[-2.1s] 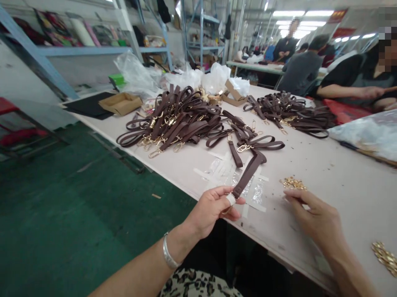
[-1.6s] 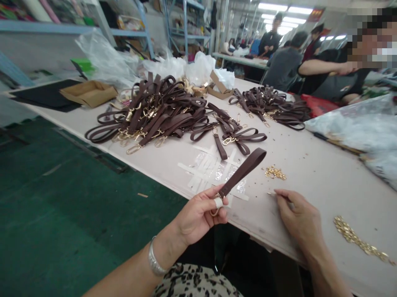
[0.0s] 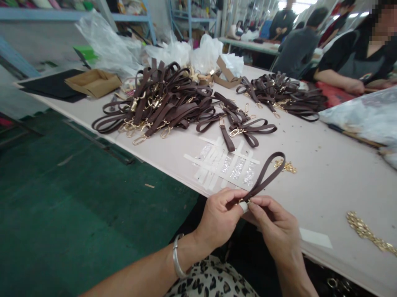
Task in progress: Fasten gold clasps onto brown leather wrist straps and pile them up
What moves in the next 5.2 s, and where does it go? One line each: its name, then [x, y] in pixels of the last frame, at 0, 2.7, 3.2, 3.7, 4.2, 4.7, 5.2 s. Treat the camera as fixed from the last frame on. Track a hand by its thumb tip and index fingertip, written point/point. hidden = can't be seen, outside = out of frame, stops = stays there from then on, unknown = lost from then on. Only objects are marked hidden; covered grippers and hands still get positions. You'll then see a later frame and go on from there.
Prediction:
brown leather wrist strap with gold clasp: [265, 177] hidden [263, 185] [274, 186] [280, 189] [282, 187] [285, 188]
right hand: [250, 205]/[249, 204] [313, 210]/[301, 203] [314, 205]/[301, 201] [263, 213]/[263, 210] [267, 217]/[264, 217] [265, 220]/[268, 221] [262, 213]/[275, 209]

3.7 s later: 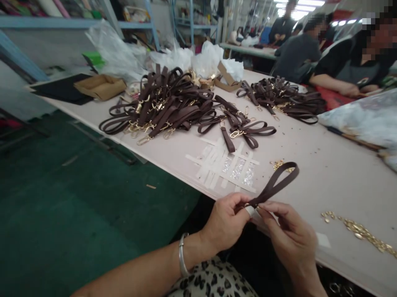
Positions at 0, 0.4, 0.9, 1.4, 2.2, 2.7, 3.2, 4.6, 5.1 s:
brown leather wrist strap with gold clasp: [273, 185] [279, 188] [280, 186] [283, 187] [294, 226] hidden hidden hidden hidden
brown leather wrist strap with gold clasp: [228, 139] [228, 139] [228, 139] [228, 139] [228, 139] [228, 139] [230, 146] [243, 160] [260, 173]
left hand: [254, 210]/[258, 207] [250, 214]/[258, 212] [254, 215]/[260, 212] [253, 216]/[261, 212] [254, 228]/[262, 225] [230, 163]/[242, 154] [239, 163]/[242, 163] [239, 188]/[237, 181] [249, 201]/[257, 192]
right hand: [262, 212]/[263, 208] [266, 214]/[263, 214] [264, 217]/[267, 219] [262, 211]/[274, 207] [249, 229]/[248, 223] unknown

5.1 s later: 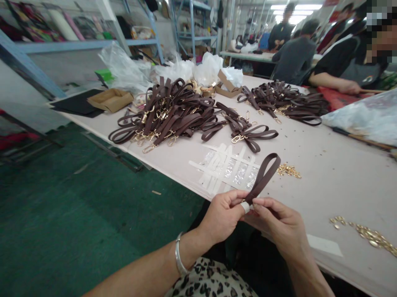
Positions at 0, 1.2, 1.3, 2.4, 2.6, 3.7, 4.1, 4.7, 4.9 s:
brown leather wrist strap with gold clasp: [263, 177] [265, 187] [281, 198] [285, 198] [288, 199] [326, 251] hidden hidden hidden
left hand: [253, 207]/[261, 197] [254, 210]/[256, 198] [255, 212]/[259, 201] [256, 220]/[265, 218] [258, 221]/[267, 219] [279, 257]/[295, 257] [243, 165]/[251, 156] [238, 148]/[243, 150] [229, 155]/[239, 146]
right hand: [257, 205]/[253, 204] [342, 229]/[336, 222] [339, 228]/[338, 224] [267, 225]/[270, 226] [268, 223]/[277, 224] [281, 255]/[274, 241] unknown

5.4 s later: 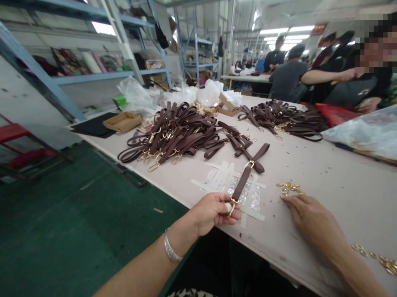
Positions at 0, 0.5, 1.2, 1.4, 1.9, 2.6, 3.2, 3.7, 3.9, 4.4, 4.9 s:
brown leather wrist strap with gold clasp: [242, 183] [241, 210] [245, 219] [256, 221] [276, 238] [272, 241] [280, 236] [275, 230] [267, 226] [280, 229] [282, 221]
left hand: [235, 211]/[238, 206] [227, 230]/[242, 240] [239, 247]/[239, 244] [245, 255]/[246, 243] [255, 265]/[253, 261] [274, 289]/[273, 268] [260, 282]/[278, 269] [268, 264]/[271, 258] [262, 255]/[262, 236] [266, 260]/[268, 240] [268, 256]/[270, 247]
right hand: [288, 203]/[282, 198] [290, 206]/[284, 201] [279, 208]/[272, 206] [284, 230]/[285, 229] [279, 263]/[280, 258] [276, 276]/[279, 275] [272, 277]/[277, 275] [309, 261]/[308, 257] [357, 254]/[351, 245] [342, 246]/[339, 239] [269, 258]/[271, 252]

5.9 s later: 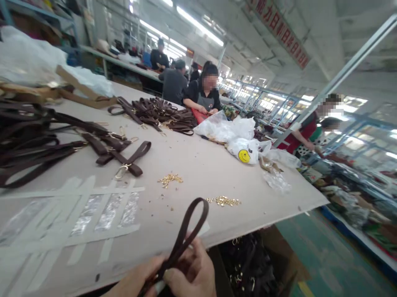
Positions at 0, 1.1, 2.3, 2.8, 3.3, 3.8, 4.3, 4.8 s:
brown leather wrist strap with gold clasp: [138, 154] [144, 163] [145, 217] [156, 227] [152, 231] [142, 238] [167, 245] [159, 234]
right hand: [162, 270]/[177, 234] [195, 236]/[193, 225] [127, 268]/[131, 262] [126, 279]/[135, 278] [197, 213]/[196, 207] [205, 202]/[204, 198] [147, 273]/[163, 253] [135, 290]/[143, 274]

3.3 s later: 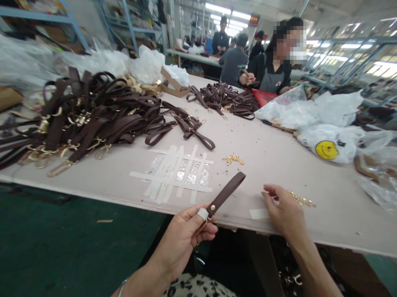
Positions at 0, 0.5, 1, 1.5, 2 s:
brown leather wrist strap with gold clasp: [226, 194] [210, 197] [228, 212] [221, 203] [223, 206]
left hand: [210, 211]/[213, 205] [195, 221]/[204, 207] [202, 213]/[205, 212] [205, 228]/[213, 227] [206, 233]/[215, 228]
right hand: [263, 194]/[262, 189] [270, 187]/[267, 183] [227, 221]/[236, 213] [219, 227]/[222, 220] [220, 230]/[221, 228]

